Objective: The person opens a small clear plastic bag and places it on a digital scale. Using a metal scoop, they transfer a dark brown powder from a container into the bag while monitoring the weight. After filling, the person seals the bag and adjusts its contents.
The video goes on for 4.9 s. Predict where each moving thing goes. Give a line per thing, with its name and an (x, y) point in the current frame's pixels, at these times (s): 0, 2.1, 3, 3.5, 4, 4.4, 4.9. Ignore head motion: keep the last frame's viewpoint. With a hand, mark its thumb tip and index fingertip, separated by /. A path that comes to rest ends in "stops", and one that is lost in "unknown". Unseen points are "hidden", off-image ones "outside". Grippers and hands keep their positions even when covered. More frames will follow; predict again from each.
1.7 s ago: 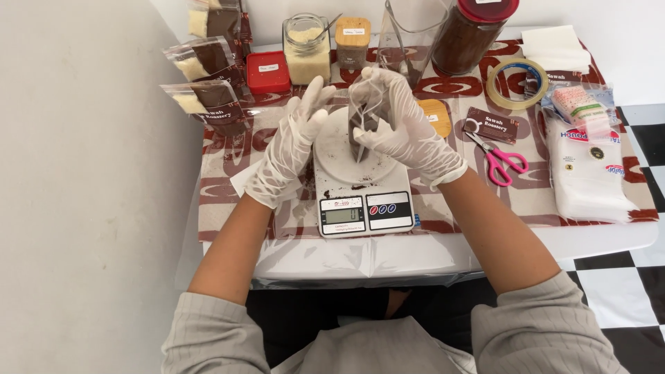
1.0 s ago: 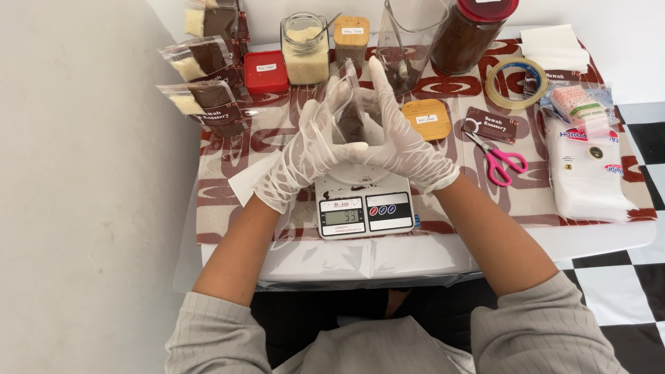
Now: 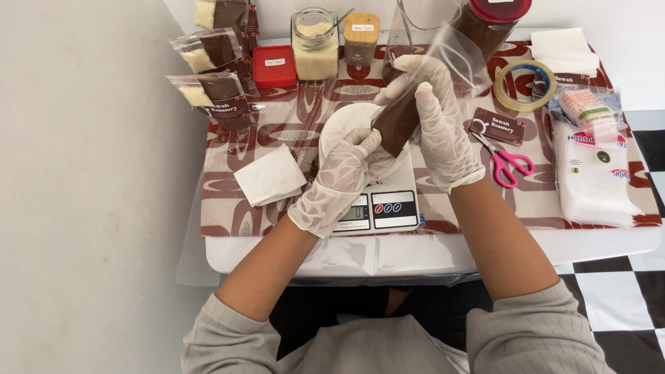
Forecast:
clear plastic bag of brown powder: (414, 99) (383, 105) (408, 76) (382, 59) (421, 64) (426, 66) (413, 63)
left hand: (377, 134)/(378, 135) (385, 168)/(348, 82) (362, 112)/(367, 103) (372, 106)/(373, 98) (378, 110)/(385, 108) (420, 169)/(355, 58) (417, 125)/(381, 53)
right hand: (423, 87)/(399, 66) (373, 115)/(385, 45) (380, 98)/(438, 24) (393, 106)/(424, 44) (409, 109)/(407, 103) (415, 121)/(419, 102) (405, 117)/(412, 111)

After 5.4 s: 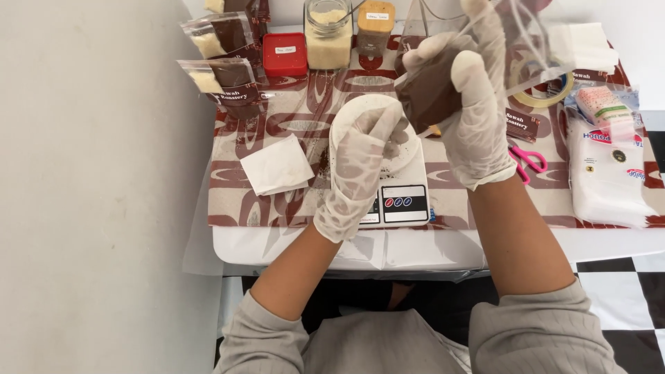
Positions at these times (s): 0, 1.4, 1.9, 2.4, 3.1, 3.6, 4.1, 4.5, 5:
clear plastic bag of brown powder: (452, 75) (388, 99) (400, 100) (386, 91) (380, 92) (383, 96) (397, 103) (417, 77) (405, 75)
left hand: (398, 105)/(403, 109) (365, 131)/(368, 90) (392, 158)/(364, 84) (328, 83)/(376, 72) (351, 100)/(384, 80) (399, 144)/(383, 53) (415, 101)/(414, 70) (368, 95)/(372, 90) (372, 108)/(376, 101)
right hand: (466, 57)/outside (358, 105)/(396, 49) (364, 127)/(439, 34) (358, 120)/(406, 33) (359, 120)/(407, 37) (377, 127)/(397, 52) (373, 117)/(377, 81) (406, 95)/(401, 82) (392, 84)/(394, 74)

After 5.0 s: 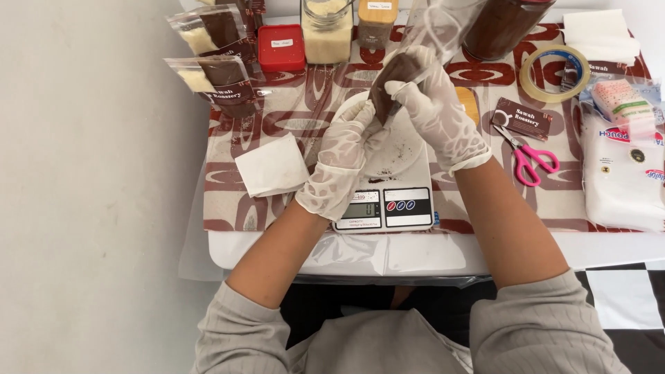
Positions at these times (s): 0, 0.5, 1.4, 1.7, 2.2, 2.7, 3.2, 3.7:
clear plastic bag of brown powder: (405, 71) (412, 74) (364, 98) (372, 98) (381, 102) (367, 97) (382, 97) (383, 109)
left hand: (371, 105)/(375, 97) (372, 109)/(381, 106) (387, 126)/(358, 61) (400, 115)/(363, 73) (392, 132)/(374, 75) (385, 129)/(373, 81) (392, 135)/(366, 63) (377, 125)/(373, 77)
right hand: (390, 82)/(393, 71) (394, 91)/(393, 68) (375, 143)/(379, 61) (387, 132)/(377, 104) (383, 139)/(387, 98) (396, 131)/(398, 110) (387, 133)/(388, 110) (365, 131)/(352, 64)

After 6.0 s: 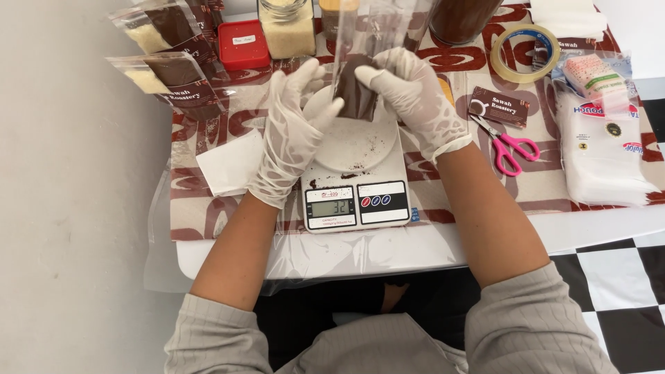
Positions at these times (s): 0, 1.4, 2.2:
clear plastic bag of brown powder: (361, 75) (341, 92) (337, 94)
left hand: (332, 99)/(314, 65) (287, 73)/(311, 50) (355, 117)/(301, 54)
right hand: (360, 75)/(372, 67) (356, 89)/(352, 79) (366, 84)/(367, 114)

